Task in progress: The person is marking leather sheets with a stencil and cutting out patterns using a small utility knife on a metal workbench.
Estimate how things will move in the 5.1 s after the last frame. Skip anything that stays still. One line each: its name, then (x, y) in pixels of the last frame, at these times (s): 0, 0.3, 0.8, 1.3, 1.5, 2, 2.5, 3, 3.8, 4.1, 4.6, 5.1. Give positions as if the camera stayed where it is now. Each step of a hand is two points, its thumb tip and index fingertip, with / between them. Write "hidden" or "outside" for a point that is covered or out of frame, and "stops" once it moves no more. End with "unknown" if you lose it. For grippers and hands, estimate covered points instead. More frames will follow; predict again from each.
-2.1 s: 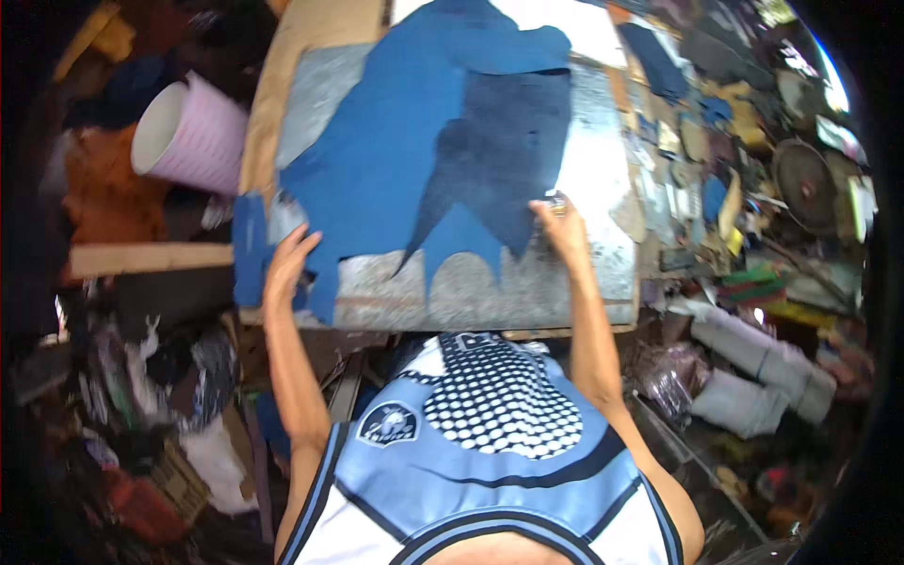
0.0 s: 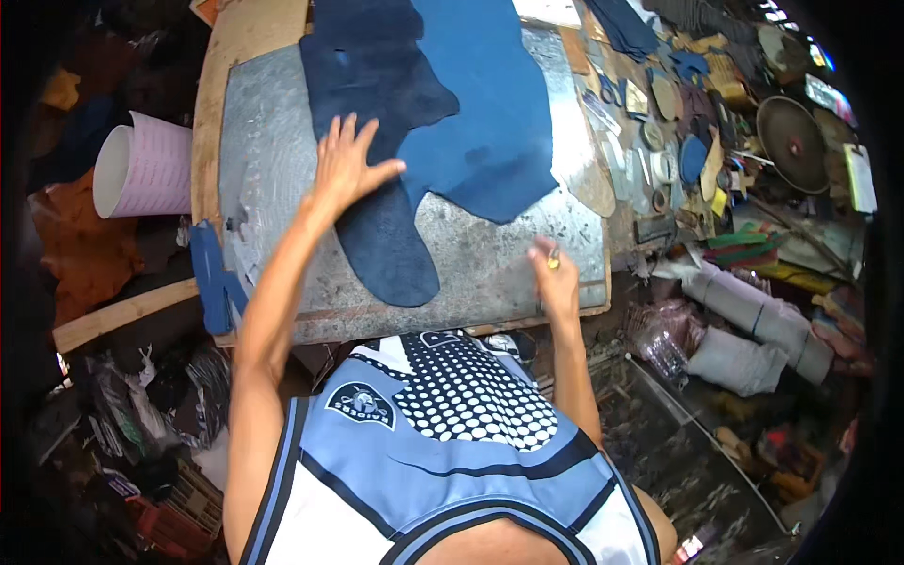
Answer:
large blue leather hide: (431, 113) (431, 112) (430, 77) (426, 92) (418, 96) (402, 127) (387, 107) (382, 89) (386, 109) (397, 104) (405, 109) (405, 109)
small utility knife: (549, 268) (540, 225) (563, 174) (634, 189) (629, 188) (567, 125) (517, 58) (524, 128) (525, 282) (529, 312) (511, 338) (528, 291)
curved strip stencil: (243, 264) (243, 264) (243, 264) (243, 264) (243, 264) (243, 264) (243, 264) (243, 264) (243, 264) (243, 264) (243, 264) (240, 283)
left hand: (398, 167)/(371, 121) (431, 221)/(400, 175) (335, 174)/(341, 156) (316, 240)/(316, 225) (320, 250)/(320, 235) (309, 221)/(305, 210) (291, 129)/(278, 135) (293, 126)/(280, 136) (309, 116)/(297, 122) (324, 113)/(302, 101) (501, 284)/(496, 230) (287, 284)/(276, 279)
right hand: (532, 252)/(535, 242) (535, 187)/(539, 193) (571, 146)/(576, 139) (636, 157)/(639, 162) (635, 155)/(636, 161) (535, 120)/(555, 111) (505, 56)/(516, 52) (498, 31)/(509, 24) (465, 289)/(452, 271) (504, 306)/(502, 298) (530, 300)/(514, 294) (534, 255)/(529, 255)

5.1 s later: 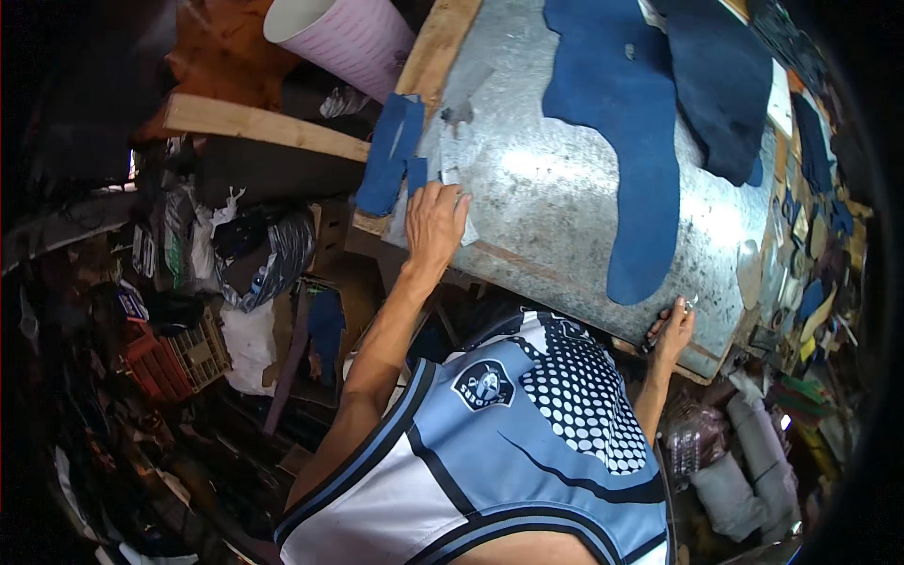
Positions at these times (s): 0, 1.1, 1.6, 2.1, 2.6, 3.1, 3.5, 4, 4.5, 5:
small utility knife: (661, 326) (674, 310) (672, 309) (662, 314) (686, 334) (693, 340) stops
curved strip stencil: (451, 177) (451, 179) (499, 208) (534, 264) (673, 266) (697, 276) (695, 277) (708, 273) stops
left hand: (480, 205)/(469, 195) (466, 246)/(475, 223) (503, 291)/(504, 259) (500, 273)/(506, 254) (631, 268)/(627, 229) (640, 122)/(620, 83) (667, 123)/(655, 91) (665, 314)/(672, 275) (645, 155)/(642, 117) (645, 321)/(662, 279)
right hand: (683, 299)/(675, 297) (675, 295)/(672, 297) (671, 295)/(668, 297) (655, 304)/(651, 299) (678, 316)/(677, 307) (700, 317)/(696, 314) (698, 317)/(696, 314) (704, 317)/(702, 307) stops

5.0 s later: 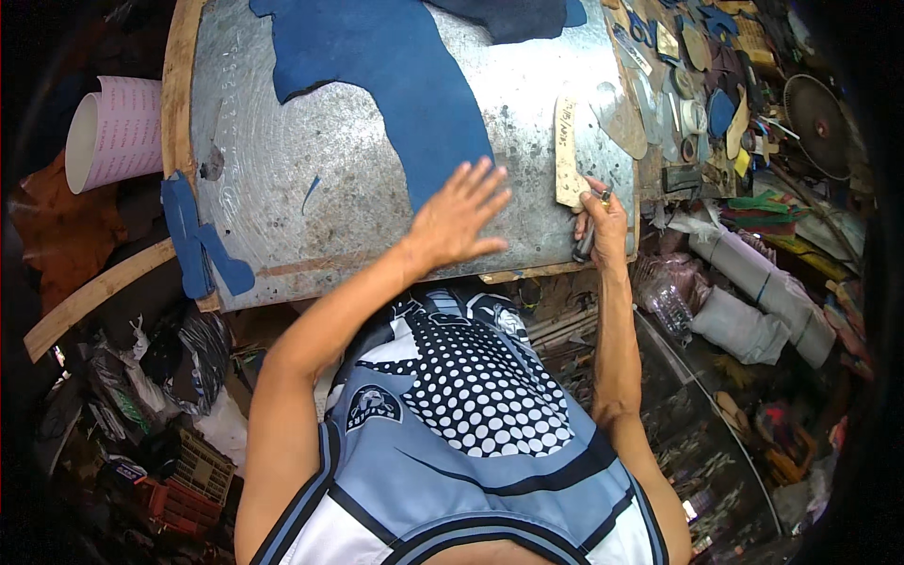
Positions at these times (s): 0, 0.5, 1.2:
small utility knife: (590, 230) (514, 224) (489, 237)
curved strip stencil: (566, 148) (452, 166) (426, 174)
left hand: (508, 242)/(507, 184) (415, 223)/(413, 189) (411, 172)/(410, 111)
right hand: (585, 194)/(585, 180) (496, 224)/(493, 200) (474, 235)/(480, 207)

